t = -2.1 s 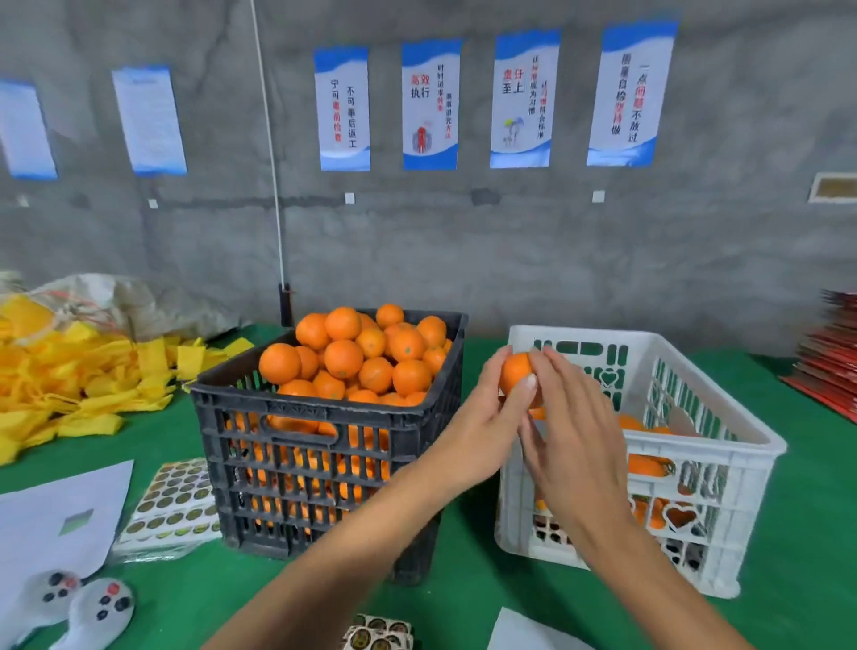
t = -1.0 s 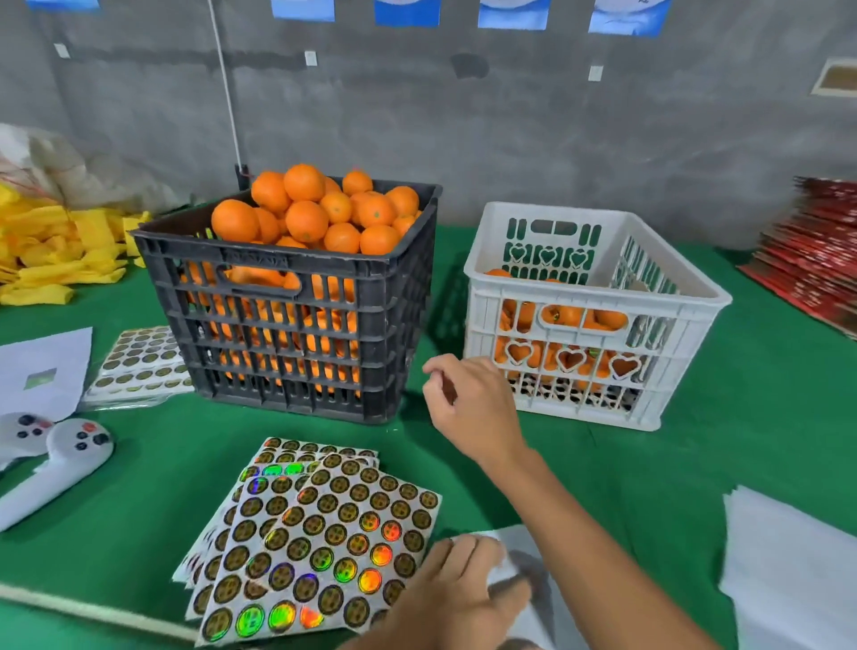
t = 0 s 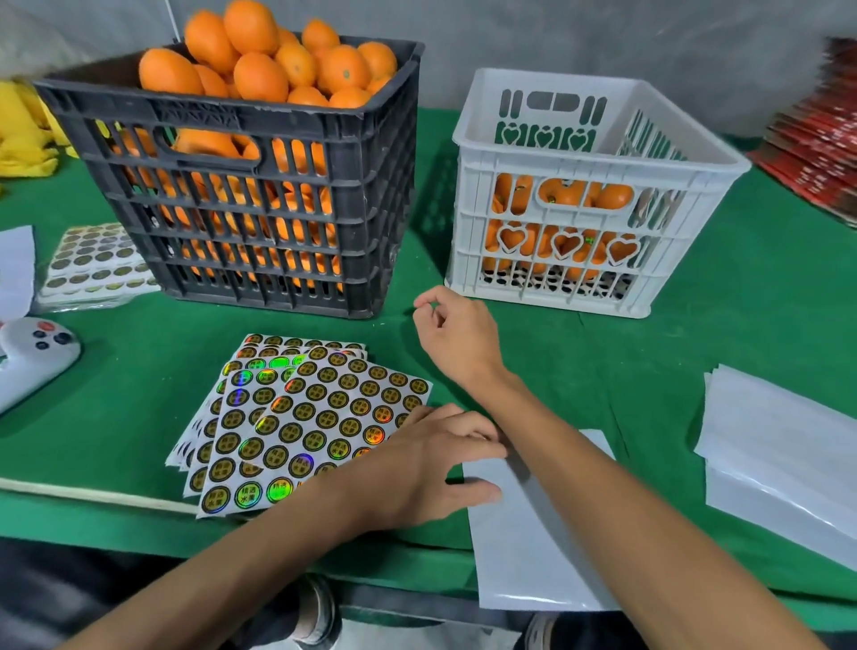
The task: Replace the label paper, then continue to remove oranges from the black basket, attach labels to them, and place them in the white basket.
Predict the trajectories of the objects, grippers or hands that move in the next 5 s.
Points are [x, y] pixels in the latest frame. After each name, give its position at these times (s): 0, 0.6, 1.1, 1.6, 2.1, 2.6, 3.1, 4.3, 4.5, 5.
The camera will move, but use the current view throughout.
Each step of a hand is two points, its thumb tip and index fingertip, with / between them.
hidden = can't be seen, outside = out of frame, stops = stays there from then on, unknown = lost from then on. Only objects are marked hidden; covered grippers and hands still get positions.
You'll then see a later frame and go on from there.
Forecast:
holographic sticker sheet: [319, 432] [319, 432] [327, 433] [391, 386] [427, 353] [426, 345] [428, 352] [424, 356] [431, 344] [431, 344]
empty white backing sheet: [538, 529] [531, 438] stops
round holographic sticker: hidden hidden hidden [433, 344] [433, 344] [449, 304] [455, 308] [434, 303] [441, 303] [453, 283]
left hand: [503, 484]/[512, 444] [480, 480]/[499, 468] [401, 379]/[397, 342] [418, 337]/[414, 336] [422, 283]/[422, 285] [431, 303]/[438, 298] [446, 316]/[456, 300] [423, 296]/[427, 305] [429, 294]/[433, 303] [433, 269]/[431, 291]
right hand: [425, 305]/[413, 309] [437, 322]/[426, 328] [438, 330]/[422, 328] [467, 314]/[455, 310] [459, 310]/[465, 276] [468, 306]/[456, 293] [458, 313]/[462, 286] [462, 318]/[458, 295] [448, 304]/[449, 288] [466, 279]/[461, 274]

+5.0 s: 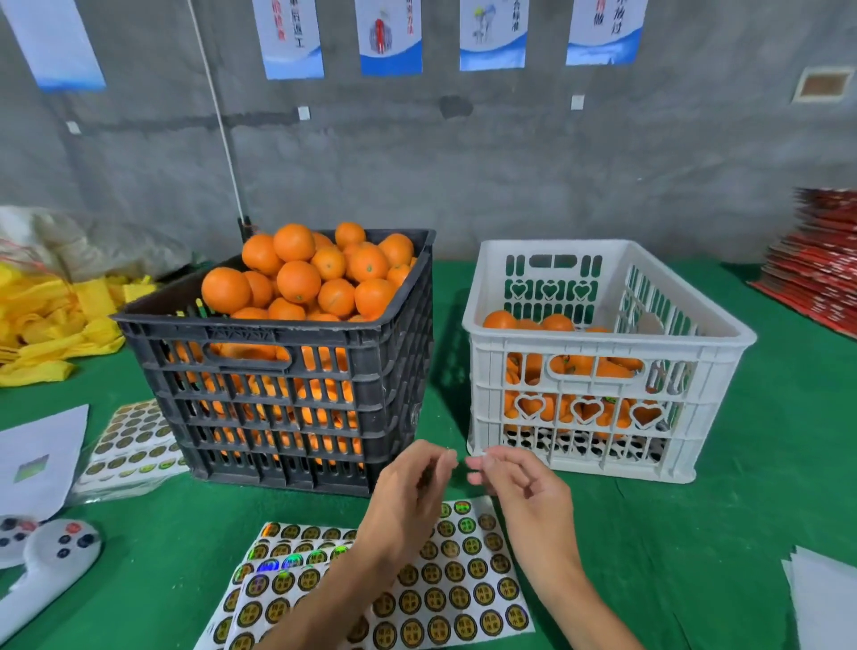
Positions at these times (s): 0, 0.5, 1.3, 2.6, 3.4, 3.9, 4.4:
round holographic sticker: [473, 462] [491, 415] [483, 422] hidden hidden hidden hidden
left hand: [451, 453]/[451, 474] [387, 242]/[382, 270] [371, 307]/[374, 294] [478, 492]/[458, 443] [492, 302]/[488, 294] unknown
right hand: [486, 461]/[480, 456] [502, 432]/[509, 392] [497, 438]/[508, 394] [485, 465]/[492, 426] [513, 459]/[490, 461] [483, 465]/[476, 442] [489, 459]/[477, 442]

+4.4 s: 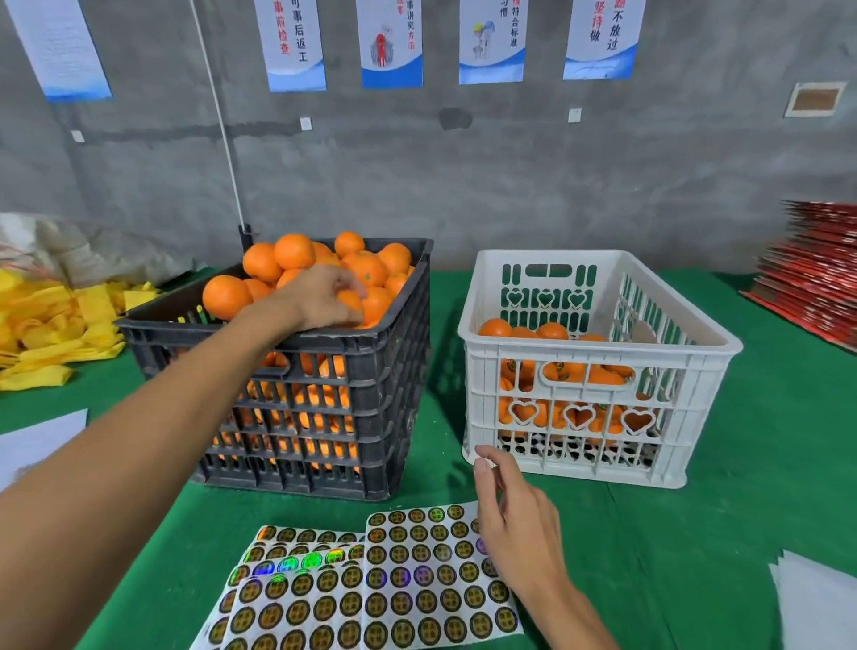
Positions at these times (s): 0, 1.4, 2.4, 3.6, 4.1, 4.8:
orange: [345, 306] [429, 481] [436, 479] hidden hidden hidden
round holographic sticker: hidden [453, 524] [454, 469] hidden hidden hidden
left hand: [356, 319]/[364, 303] [445, 493]/[441, 460] [455, 499]/[445, 454] [462, 307]/[452, 310] unknown
right hand: [482, 464]/[471, 448] [448, 528]/[449, 513] [465, 486]/[470, 447] [471, 466]/[473, 426] [449, 481]/[449, 443] [462, 475]/[465, 435]

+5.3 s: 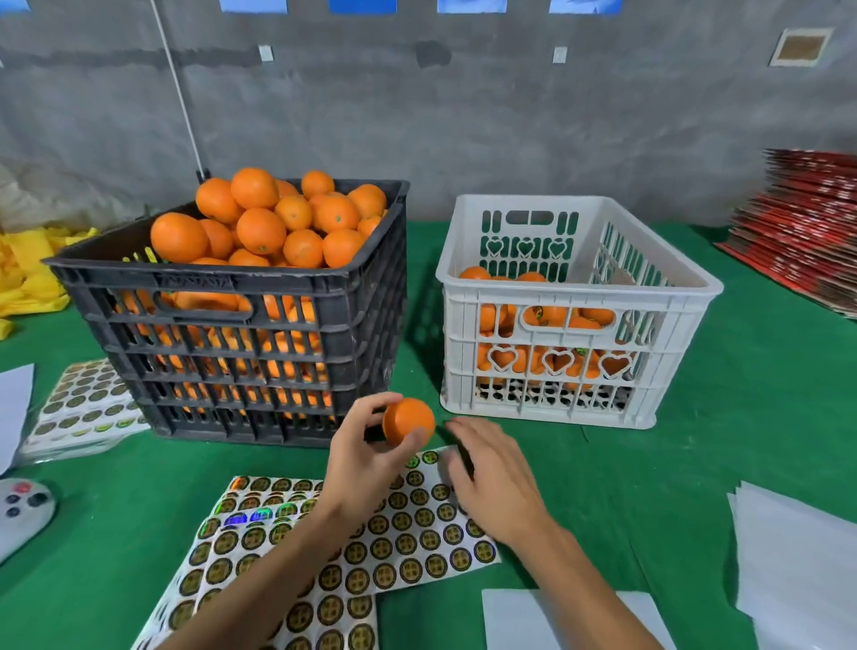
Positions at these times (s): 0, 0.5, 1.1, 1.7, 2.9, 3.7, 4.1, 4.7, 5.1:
holographic sticker sheet: [422, 525] [411, 535] [409, 533] [399, 504] [399, 504] [399, 504] [399, 504] [405, 527] [416, 534]
orange: [408, 422] [412, 429] [410, 428] [411, 430] [500, 260] hidden hidden hidden hidden
orange: hidden hidden hidden hidden hidden hidden [255, 225] [434, 397] [425, 434]
left hand: [422, 432]/[404, 397] [425, 437]/[404, 402] [423, 438]/[403, 400] [428, 442]/[407, 403] [501, 244]/[488, 240] [247, 292]/[216, 270] [279, 252]/[250, 218] [441, 407]/[428, 366] [429, 432]/[417, 411]
right hand: [446, 445]/[446, 417] [420, 470]/[426, 449] [418, 461]/[424, 455] [454, 420]/[447, 423] [452, 423]/[431, 426] [443, 429]/[425, 431] [440, 428]/[422, 429] [462, 425]/[442, 437] [457, 442]/[455, 458]

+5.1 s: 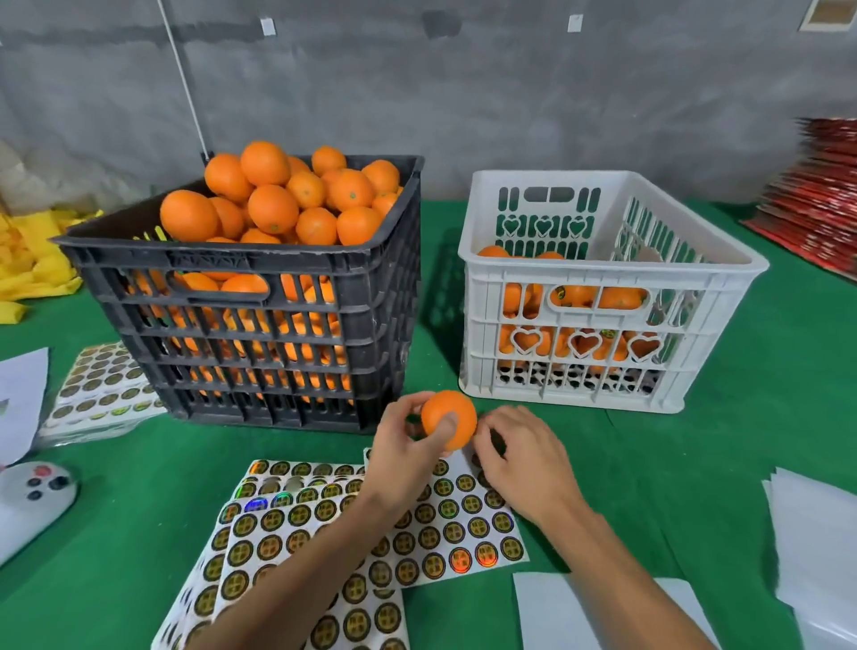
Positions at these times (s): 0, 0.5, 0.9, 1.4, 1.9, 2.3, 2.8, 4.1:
orange: [447, 418] [428, 401] [431, 407] [454, 422] [450, 417] [453, 421] [448, 415] [446, 413]
left hand: [452, 417]/[438, 395] [435, 409]/[412, 386] [441, 416]/[418, 392] [464, 434]/[441, 398] [460, 424]/[437, 397] [465, 429]/[441, 400] [456, 418]/[432, 396] [450, 414]/[433, 397]
right hand: [480, 427]/[477, 443] [457, 473]/[471, 437] [476, 443]/[472, 452] [485, 408]/[489, 408] [470, 414]/[475, 408] [472, 416]/[477, 420] [499, 405]/[467, 436] [464, 431]/[465, 381]

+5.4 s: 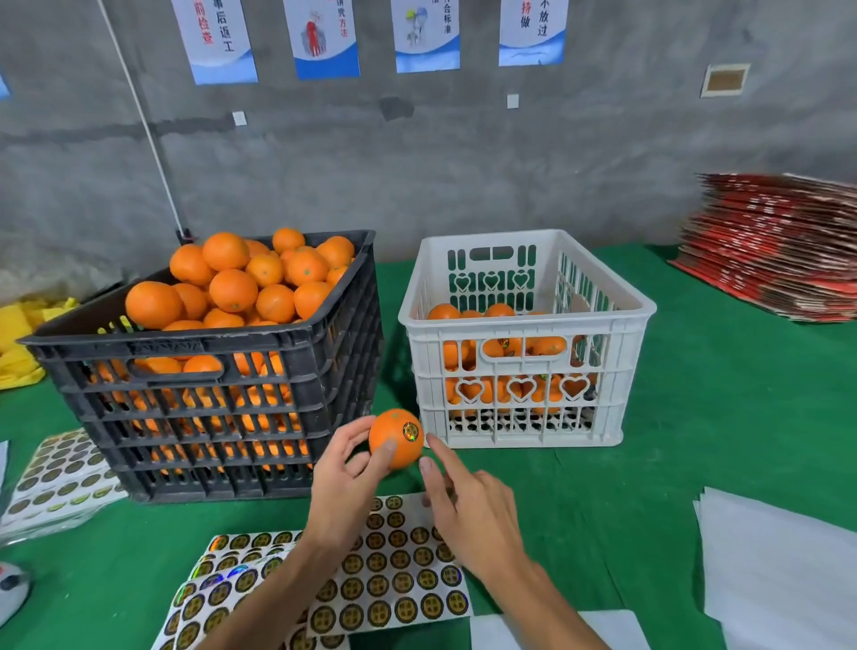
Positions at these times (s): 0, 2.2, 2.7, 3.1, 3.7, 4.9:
holographic sticker sheet: [388, 566] [388, 566] [378, 566] [382, 559] [378, 580] [370, 586]
orange: hidden hidden hidden hidden [336, 275] [382, 450]
right hand: [429, 465]/[428, 425] [420, 472]/[440, 429] [373, 536]/[391, 477] [395, 503]/[393, 499] [378, 533]/[383, 497] [383, 531]/[388, 527]

